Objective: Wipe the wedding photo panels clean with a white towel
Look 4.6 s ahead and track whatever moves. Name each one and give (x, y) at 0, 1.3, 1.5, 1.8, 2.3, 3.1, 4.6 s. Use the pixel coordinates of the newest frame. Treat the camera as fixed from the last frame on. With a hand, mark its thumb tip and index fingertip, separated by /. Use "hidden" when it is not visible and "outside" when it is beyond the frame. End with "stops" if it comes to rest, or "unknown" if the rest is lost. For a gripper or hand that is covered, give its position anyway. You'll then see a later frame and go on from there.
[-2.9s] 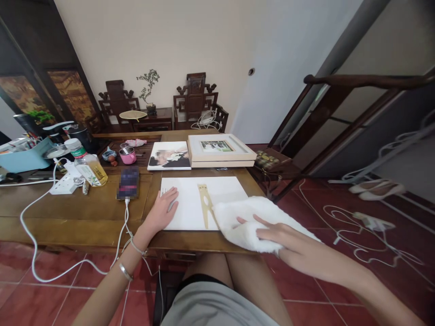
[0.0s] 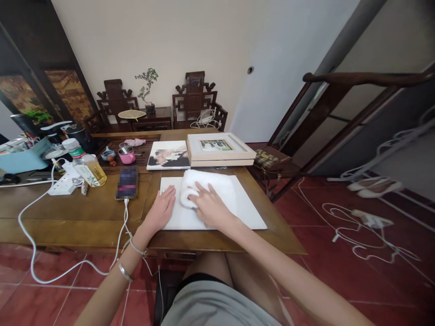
white fluffy towel: (207, 191) (184, 177) (216, 176) (246, 186) (240, 195) (257, 222) (214, 196)
left hand: (175, 197)/(179, 189) (177, 201)/(183, 198) (177, 201)/(182, 194) (177, 202)/(181, 192) stops
right hand: (201, 207)/(188, 200) (177, 185)/(170, 183) (212, 185)/(201, 183) (251, 202)/(236, 201) (250, 214)/(231, 212) (282, 250)/(250, 241) (219, 218)/(200, 215)

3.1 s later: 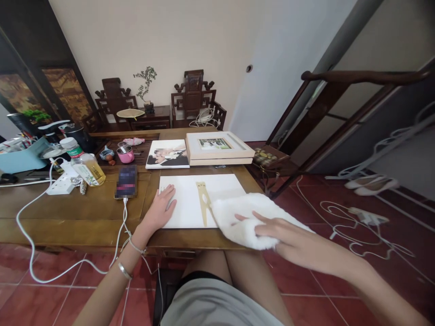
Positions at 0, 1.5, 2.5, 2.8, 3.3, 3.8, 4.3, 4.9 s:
white fluffy towel: (256, 220) (213, 194) (210, 218) (208, 193) (199, 222) (194, 176) (206, 173) (253, 216)
left hand: (176, 201)/(180, 190) (173, 199)/(179, 190) (173, 199)/(180, 191) (177, 200)/(180, 190) (171, 191)/(173, 180) (177, 201)/(182, 192) stops
right hand: (280, 247)/(248, 239) (218, 216)/(199, 214) (210, 243)/(190, 242) (206, 212)/(190, 206) (196, 247)/(179, 246) (188, 186)/(176, 183) (203, 182)/(191, 176) (275, 244)/(250, 240)

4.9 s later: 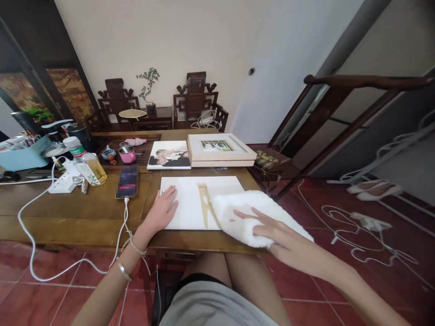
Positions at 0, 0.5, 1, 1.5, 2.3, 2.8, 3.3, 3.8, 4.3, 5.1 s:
white fluffy towel: (254, 218) (227, 178) (255, 220) (229, 178) (232, 188) (225, 219) (205, 183) (209, 214) (191, 197) (185, 177)
right hand: (275, 247)/(250, 242) (233, 189)/(220, 188) (278, 246)/(252, 239) (234, 187)/(223, 185) (229, 199)/(216, 195) (234, 248)/(211, 247) (202, 198)/(189, 193) (206, 237)/(188, 233) (187, 218)/(174, 216) (179, 186)/(170, 186)

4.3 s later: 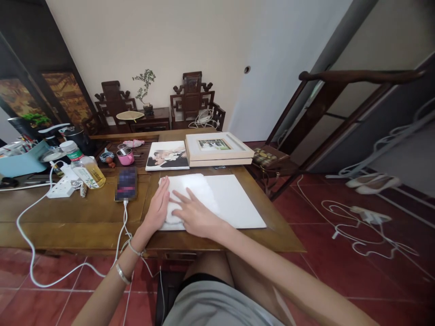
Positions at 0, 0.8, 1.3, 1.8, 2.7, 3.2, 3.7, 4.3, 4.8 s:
white fluffy towel: (190, 197) (183, 178) (225, 177) (252, 216) (255, 224) (220, 181) (223, 225) (207, 194) (204, 192)
left hand: (169, 191)/(171, 178) (177, 202)/(183, 197) (176, 203)/(182, 193) stops
right hand: (187, 219)/(174, 217) (178, 187)/(169, 187) (225, 184)/(213, 182) (272, 243)/(244, 235) (278, 254)/(252, 248) (217, 193)/(203, 190) (241, 260)/(218, 260) (206, 216)/(192, 212) (206, 211)/(193, 209)

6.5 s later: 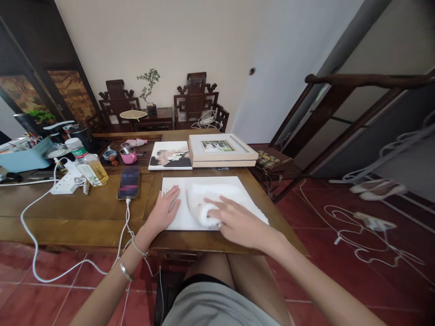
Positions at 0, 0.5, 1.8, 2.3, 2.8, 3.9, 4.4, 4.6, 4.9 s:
white fluffy towel: (221, 204) (179, 177) (230, 178) (251, 212) (237, 193) (236, 183) (244, 206) (235, 180) (242, 192)
right hand: (223, 224)/(206, 223) (176, 183)/(166, 183) (233, 187)/(228, 187) (268, 241)/(252, 238) (244, 207)/(241, 208) (239, 198)/(237, 200) (261, 227)/(241, 222) (245, 196)/(235, 197) (258, 215)/(235, 211)

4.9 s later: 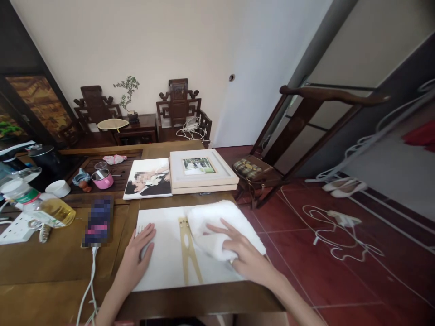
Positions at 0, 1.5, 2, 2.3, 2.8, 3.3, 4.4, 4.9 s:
white fluffy towel: (222, 230) (216, 231) (215, 224) (220, 233) (210, 212) (214, 224) (216, 225) (224, 238)
right hand: (240, 261)/(216, 256) (239, 256)/(216, 256) (233, 247)/(212, 248) (235, 262)/(217, 261) (218, 234)/(201, 231) (222, 246)/(204, 244) (224, 251)/(208, 249) (239, 268)/(219, 268)

